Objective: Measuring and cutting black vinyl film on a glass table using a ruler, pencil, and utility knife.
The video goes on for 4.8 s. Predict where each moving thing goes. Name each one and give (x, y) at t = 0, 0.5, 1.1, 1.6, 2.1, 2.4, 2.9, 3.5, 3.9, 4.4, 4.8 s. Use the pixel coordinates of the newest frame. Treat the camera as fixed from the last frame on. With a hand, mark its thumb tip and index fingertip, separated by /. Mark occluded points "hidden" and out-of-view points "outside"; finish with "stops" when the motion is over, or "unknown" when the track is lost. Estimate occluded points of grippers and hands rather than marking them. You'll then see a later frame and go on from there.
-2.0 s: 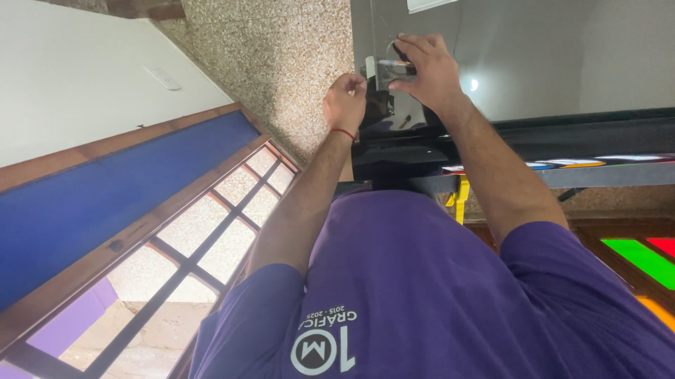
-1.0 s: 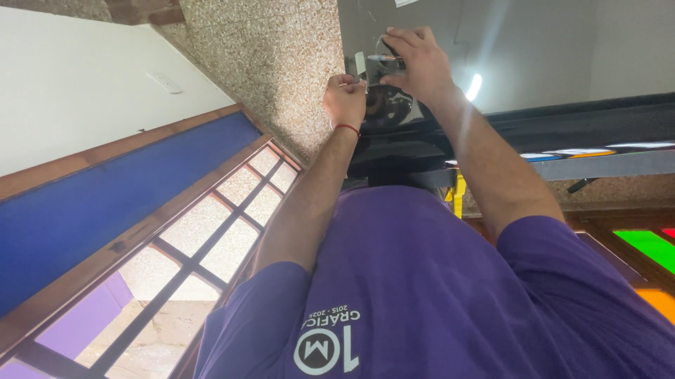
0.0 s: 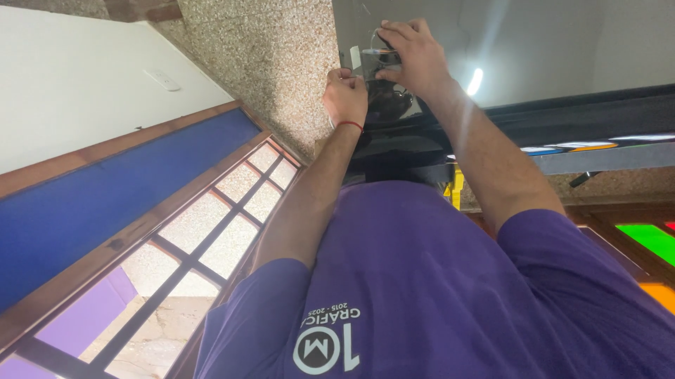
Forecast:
clear plastic set square: (376, 53) (376, 52) (377, 51) (377, 57) (376, 57) (378, 56) (380, 57) (379, 58) (374, 57) (392, 55) (391, 59)
orange pen with pale cap: (379, 52) (380, 51) (381, 53) (409, 89) (369, 115) (369, 116) (369, 116) (368, 119) (381, 82) (402, 79) (398, 77)
left hand: (356, 80)/(350, 75) (359, 77)/(338, 77) (357, 87)/(362, 67) (351, 83)/(354, 78) (352, 87)/(356, 75) (350, 87)/(358, 75) (352, 88)/(359, 76) (352, 88)/(358, 77) (349, 72)/(351, 52) (349, 63)/(348, 54) (341, 61)/(346, 63)
right hand: (378, 79)/(379, 30) (379, 78)/(379, 29) (376, 78)/(379, 31) (397, 64)/(381, 54) (361, 108)/(365, 107) (356, 106)/(365, 107) (359, 106)/(367, 109) (359, 107)/(367, 109) (366, 91)/(373, 68) (390, 92)/(396, 69) (383, 95)/(394, 68)

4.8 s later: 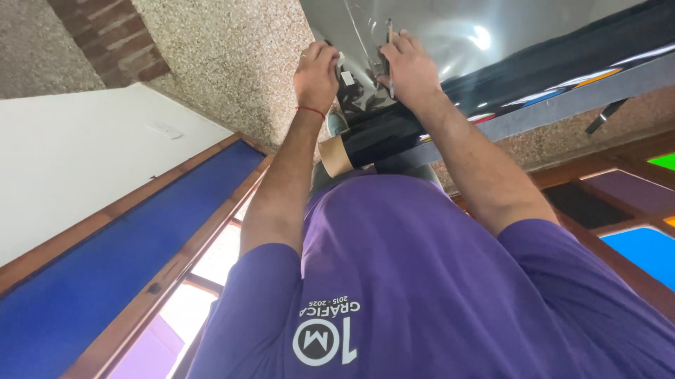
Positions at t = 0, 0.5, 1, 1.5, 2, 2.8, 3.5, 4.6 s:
clear plastic set square: (380, 44) (380, 41) (380, 31) (376, 39) (595, 89) (671, 141) outside outside
orange pen with pale cap: (390, 59) (391, 58) (397, 43) (395, 42) (599, 137) (670, 166) outside outside
scrap of masking tape: (335, 53) (307, 74) (302, 121) (317, 117) (418, 132) (674, 137) outside outside
left hand: (332, 58)/(337, 59) (307, 68)/(306, 70) (307, 117)/(301, 120) (320, 116)/(312, 114) (421, 130)/(418, 118) outside outside outside
right hand: (379, 81)/(384, 51) (380, 80)/(385, 51) (377, 65)/(389, 36) (386, 60)/(392, 33) (559, 136)/(608, 125) (648, 160)/(672, 154) outside outside

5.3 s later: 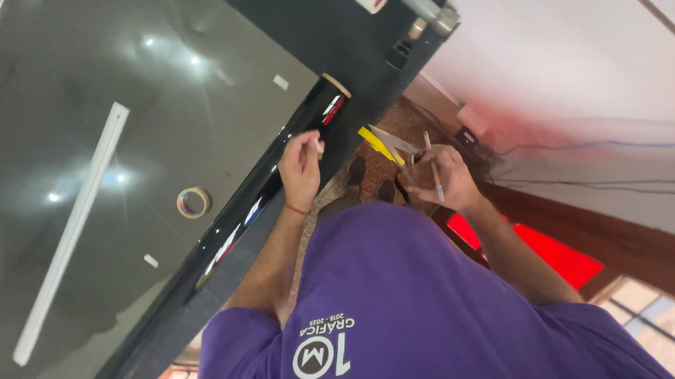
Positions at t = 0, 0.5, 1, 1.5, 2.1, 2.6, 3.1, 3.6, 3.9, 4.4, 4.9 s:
clear plastic set square: (399, 149) (328, 36) (325, 51) (325, 51) (325, 51) (313, 50) (316, 38) (324, 52) stops
orange pen with pale cap: (433, 166) (344, 10) (290, 187) (290, 180) (455, 55) (326, 66) (327, 31) (335, 36) stops
scrap of masking tape: (320, 146) (273, 209) (232, 265) (278, 190) (434, 63) (423, 62) stops
roll of black vinyl film: (227, 240) (227, 240) (227, 240) (227, 240) (227, 240) (223, 257) (227, 254) (227, 258) (228, 261) (227, 265) (213, 277)
long white metal ruler: (74, 230) (74, 230) (74, 230) (74, 230) (74, 230) (74, 230) (74, 230) (74, 230) (74, 230) (74, 230) (89, 233)
left hand: (312, 140)/(316, 133) (282, 269)/(301, 278) (239, 263)/(236, 260) (271, 231)/(243, 205) (272, 216)/(265, 201) (244, 223)/(207, 213) (245, 242)/(216, 226) (224, 257)/(208, 239) (231, 260)/(211, 239) (226, 262)/(212, 245) (219, 244)/(203, 242)
right hand: (408, 190)/(425, 160) (332, 60)/(338, 27) (277, 192)/(282, 191) (274, 200)/(273, 188) (417, 58)/(443, 67) (335, 71)/(331, 64) (322, 54)/(344, 52) (341, 75)/(342, 71) (348, 78)/(347, 77) (352, 84)/(357, 91) (219, 195)/(205, 168)

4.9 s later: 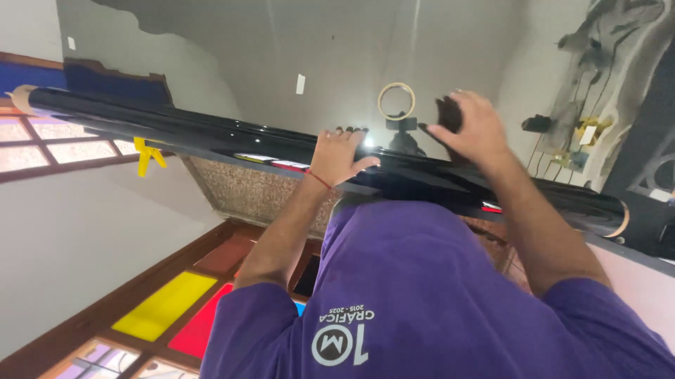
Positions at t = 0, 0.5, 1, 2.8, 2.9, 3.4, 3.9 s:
roll of masking tape: (397, 101) (514, 89) (670, 119) stops
long white metal ruler: outside outside outside (293, 6) (340, 55) (385, 99) (386, 99)
left hand: (380, 161)/(362, 135) (307, 2)/outside outside outside (187, 39)/(157, 14) (309, 73)/(316, 82) (331, 79)/(327, 94)
right hand: (430, 129)/(451, 95) (501, 104)/(529, 75) (542, 138)/(559, 129) (518, 75)/(599, 31) (524, 104)/(605, 56) (582, 131)/(598, 129) (568, 129)/(593, 129)

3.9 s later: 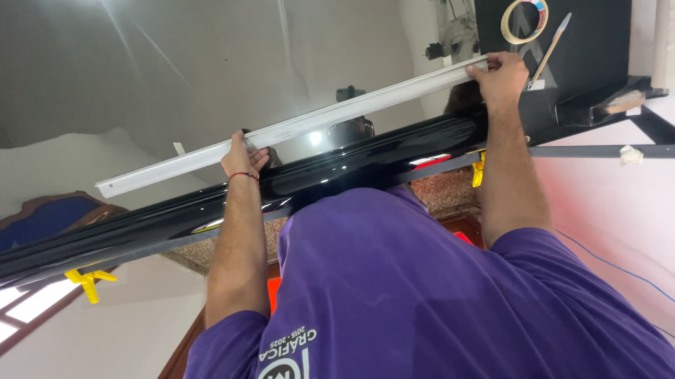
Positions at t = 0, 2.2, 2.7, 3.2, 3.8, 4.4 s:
long white metal ruler: (297, 125) (334, 127) (337, 126) (347, 116) (310, 132) (312, 130)
left hand: (242, 131)/(248, 144) (138, 174)/(116, 185) (140, 175)/(119, 185) (136, 163)/(126, 177) (155, 185)/(118, 193) (156, 186)/(117, 199)

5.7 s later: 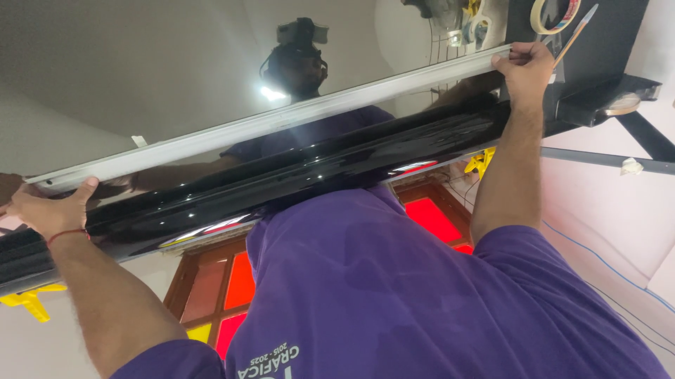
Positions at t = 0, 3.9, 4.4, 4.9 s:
long white metal ruler: (287, 116) (314, 99) (294, 111) (268, 151)
left hand: (98, 177)/(39, 190) (111, 167)/(46, 174) (150, 196)/(128, 199) (274, 282)/(272, 280)

